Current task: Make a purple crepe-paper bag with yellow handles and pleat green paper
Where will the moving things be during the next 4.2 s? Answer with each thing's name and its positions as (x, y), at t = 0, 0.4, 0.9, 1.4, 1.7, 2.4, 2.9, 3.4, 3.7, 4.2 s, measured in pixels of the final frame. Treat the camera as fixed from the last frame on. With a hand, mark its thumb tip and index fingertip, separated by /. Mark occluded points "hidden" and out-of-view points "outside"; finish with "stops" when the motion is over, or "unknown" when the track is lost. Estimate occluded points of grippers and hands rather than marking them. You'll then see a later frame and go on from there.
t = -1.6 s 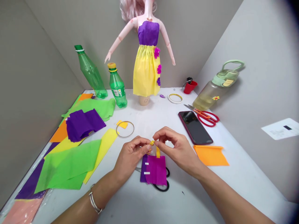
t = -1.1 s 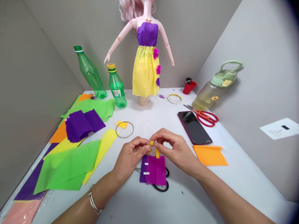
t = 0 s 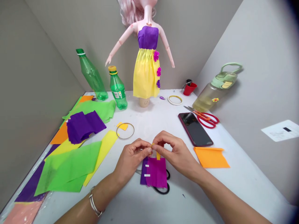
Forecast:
left hand: (153, 149)/(153, 151) (152, 148)/(153, 148) (152, 145)/(151, 145) (148, 143)/(148, 143) (150, 147)/(149, 153) (149, 149)/(148, 152) (148, 150)/(149, 153) (145, 148)/(147, 150) (142, 148)/(143, 149) (141, 148)/(143, 149)
right hand: (153, 146)/(155, 150) (154, 144)/(155, 148) (156, 141)/(157, 145) (153, 148)/(151, 153) (153, 147)/(153, 153) (154, 147)/(151, 149) (152, 147)/(149, 150) (151, 147)/(150, 152) (151, 149)/(149, 153) (150, 149)/(147, 153)

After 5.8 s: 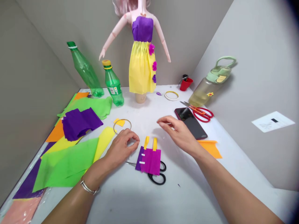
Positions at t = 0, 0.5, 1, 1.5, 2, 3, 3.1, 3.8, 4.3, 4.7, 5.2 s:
purple crepe-paper bag with yellow handles: (149, 160) (148, 162) (149, 148) (154, 149) (150, 152) (149, 159) (149, 159) (154, 159) (149, 148) (144, 144) (143, 151)
left hand: (136, 142)/(139, 143) (141, 151)/(142, 151) (143, 139)/(139, 141) (146, 142)/(143, 137) (148, 142)/(144, 143) (154, 151)/(153, 149) (154, 151)/(153, 149) (156, 155)/(154, 153) (142, 139)/(141, 137) (140, 135)/(143, 132) (141, 138)/(142, 132)
right hand: (160, 126)/(157, 128) (159, 151)/(166, 157) (158, 145)/(157, 147) (158, 138)/(160, 142) (155, 142)/(157, 146) (156, 148)/(151, 144) (156, 147)/(152, 145) (157, 148)/(156, 149) (156, 148)/(150, 132) (155, 142)/(152, 141) (150, 149)/(151, 147)

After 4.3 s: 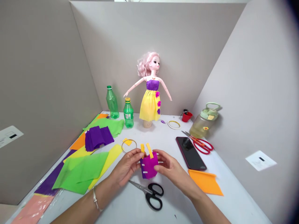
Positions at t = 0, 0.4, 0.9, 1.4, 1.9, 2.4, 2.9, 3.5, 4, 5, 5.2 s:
purple crepe-paper bag with yellow handles: (149, 165) (146, 161) (145, 168) (152, 164) (159, 160) (157, 161) (156, 162) (150, 164) (153, 168) (158, 169) (158, 169)
left hand: (145, 156)/(145, 154) (144, 152)/(146, 151) (144, 155)/(146, 151) (145, 156)/(141, 149) (149, 174)/(150, 165) (149, 170)/(151, 167) (146, 163)/(148, 155) (148, 160)/(146, 153) (151, 166)/(149, 157) (150, 166)/(150, 166) (150, 165)/(150, 167)
right hand: (155, 164)/(152, 152) (154, 160)/(152, 159) (151, 165)/(152, 165) (156, 158)/(157, 161) (163, 153)/(164, 156) (162, 153)/(163, 156) (162, 155)/(161, 156) (158, 159)/(154, 158) (153, 166)/(151, 154) (153, 164)/(154, 153) (153, 164)/(154, 152)

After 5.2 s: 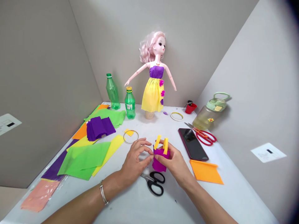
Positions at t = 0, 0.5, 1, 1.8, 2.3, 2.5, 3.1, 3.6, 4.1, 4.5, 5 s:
purple crepe-paper bag with yellow handles: (161, 159) (161, 159) (160, 160) (160, 155) (157, 156) (156, 155) (155, 152) (158, 153) (160, 151) stops
left hand: (152, 155)/(152, 156) (151, 155)/(152, 157) (150, 155)/(151, 157) (150, 149)/(151, 151) (154, 154)/(153, 155) (152, 153)/(151, 153) (150, 151)/(148, 153) (150, 152)/(148, 150) (152, 155)/(152, 156) stops
right hand: (156, 154)/(156, 143) (156, 154)/(156, 142) (155, 154)/(156, 143) (160, 150)/(159, 141) (157, 152)/(156, 142) (155, 154)/(154, 143) (153, 155)/(150, 145) (153, 156)/(152, 146) stops

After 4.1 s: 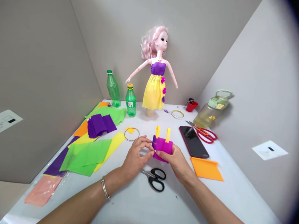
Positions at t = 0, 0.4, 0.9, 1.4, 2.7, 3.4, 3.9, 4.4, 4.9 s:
purple crepe-paper bag with yellow handles: (162, 148) (162, 148) (163, 149) (163, 145) (170, 141) (184, 135) (183, 136) (172, 152) (164, 152)
small green bottle with yellow cap: (131, 101) (131, 101) (131, 101) (131, 101) (131, 102) (153, 126) (155, 128) stops
left hand: (153, 152)/(153, 153) (153, 153)/(153, 154) (152, 152)/(152, 154) (149, 147)/(148, 150) (137, 103)/(127, 94) (158, 136)/(151, 125) (150, 130)/(143, 119) (157, 153)/(155, 151) (158, 156)/(155, 149)
right hand: (156, 151)/(155, 143) (155, 151)/(155, 143) (155, 152)/(155, 144) (159, 148)/(158, 143) (167, 141)/(166, 138) (182, 134)/(181, 129) (180, 135)/(179, 129) (168, 153)/(165, 149) (169, 154)/(162, 146)

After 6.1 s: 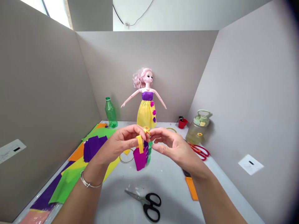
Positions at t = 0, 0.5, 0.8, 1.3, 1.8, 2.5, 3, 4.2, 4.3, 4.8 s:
purple crepe-paper bag with yellow handles: (141, 154) (134, 145) (139, 131) (137, 131) (136, 132) (145, 132) (146, 126) (146, 131) (147, 130) (148, 130)
left hand: (143, 139)/(144, 140) (141, 120)/(140, 120) (141, 115)/(140, 115) (138, 115)/(137, 117) (138, 114)/(137, 116) (140, 129)/(142, 129) (144, 123)/(140, 125) (144, 122)/(145, 122) (144, 120)/(145, 119) (138, 136)/(139, 135)
right hand: (152, 145)/(148, 135) (150, 131)/(147, 122) (152, 124)/(150, 121) (151, 124)/(150, 122) (144, 134)/(142, 137) (155, 126)/(152, 128) (153, 128)/(148, 128) (153, 129)/(149, 131) (154, 129)/(151, 131) (155, 127)/(154, 131)

